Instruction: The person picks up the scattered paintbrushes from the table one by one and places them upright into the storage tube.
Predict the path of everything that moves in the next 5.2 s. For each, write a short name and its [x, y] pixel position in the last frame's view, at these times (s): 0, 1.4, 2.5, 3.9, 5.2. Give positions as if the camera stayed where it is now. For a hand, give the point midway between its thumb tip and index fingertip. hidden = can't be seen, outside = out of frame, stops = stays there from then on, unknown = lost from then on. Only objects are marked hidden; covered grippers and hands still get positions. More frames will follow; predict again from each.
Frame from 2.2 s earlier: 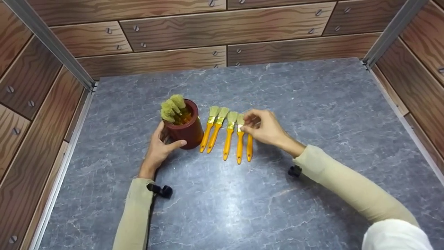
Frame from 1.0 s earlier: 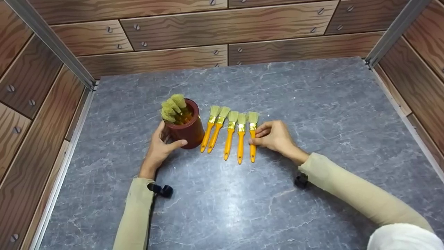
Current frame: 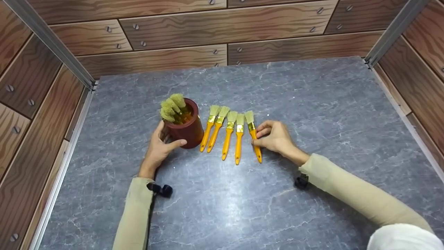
orange-handled paintbrush: [254, 137] [243, 102] [197, 78] [182, 98] hidden
right hand: [260, 140] [247, 112] [203, 91] [190, 97] [188, 100]

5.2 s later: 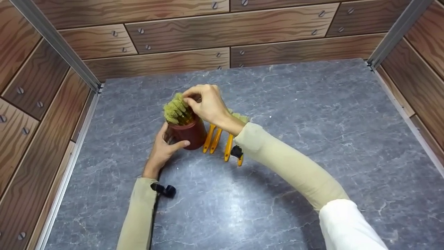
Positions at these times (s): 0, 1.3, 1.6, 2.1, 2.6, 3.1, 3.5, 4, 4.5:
orange-handled paintbrush: [242, 140] [242, 140] [242, 140] [242, 141] [244, 141] [247, 139] [249, 133] [241, 119] [224, 106]
right hand: [191, 102] [229, 123] [237, 133] [246, 147] [250, 146] [253, 144] [254, 139] [246, 126] [231, 116]

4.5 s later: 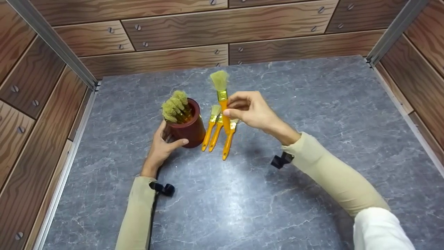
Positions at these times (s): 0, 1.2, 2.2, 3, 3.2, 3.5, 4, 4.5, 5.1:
orange-handled paintbrush: [223, 104] [180, 96] hidden hidden hidden hidden hidden hidden hidden
right hand: [230, 114] [187, 103] [187, 105] [212, 114] [219, 119] [226, 130] [234, 141] [236, 141] [241, 141]

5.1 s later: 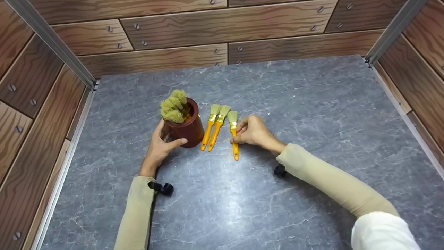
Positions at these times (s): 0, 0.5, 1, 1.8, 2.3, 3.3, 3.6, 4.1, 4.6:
orange-handled paintbrush: [234, 135] [235, 135] [238, 132] [226, 108] [212, 100] [185, 91] [181, 91] hidden hidden
right hand: [240, 141] [242, 141] [243, 137] [231, 117] [219, 109] [192, 100] [189, 99] [187, 104] [199, 105]

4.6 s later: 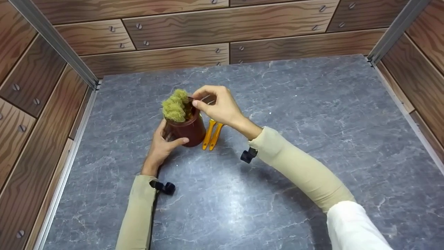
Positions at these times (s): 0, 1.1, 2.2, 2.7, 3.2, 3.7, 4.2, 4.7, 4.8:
orange-handled paintbrush: [219, 128] [219, 128] [229, 126] [230, 125] [230, 120] [227, 108] [217, 94] [203, 89] [200, 88]
right hand: [200, 105] [224, 128] [234, 129] [235, 129] [235, 124] [232, 114] [223, 101] [210, 97] [208, 96]

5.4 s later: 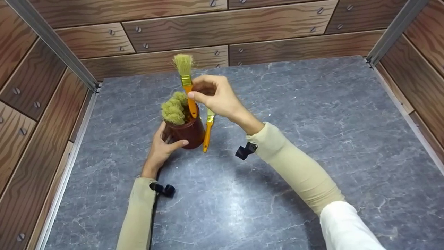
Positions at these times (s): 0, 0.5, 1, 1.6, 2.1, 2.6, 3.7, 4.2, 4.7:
orange-handled paintbrush: [188, 87] [183, 89] [184, 99] hidden hidden hidden hidden hidden hidden
right hand: [196, 96] [191, 95] [188, 96] [192, 99] [203, 103] [211, 109] [216, 131] stops

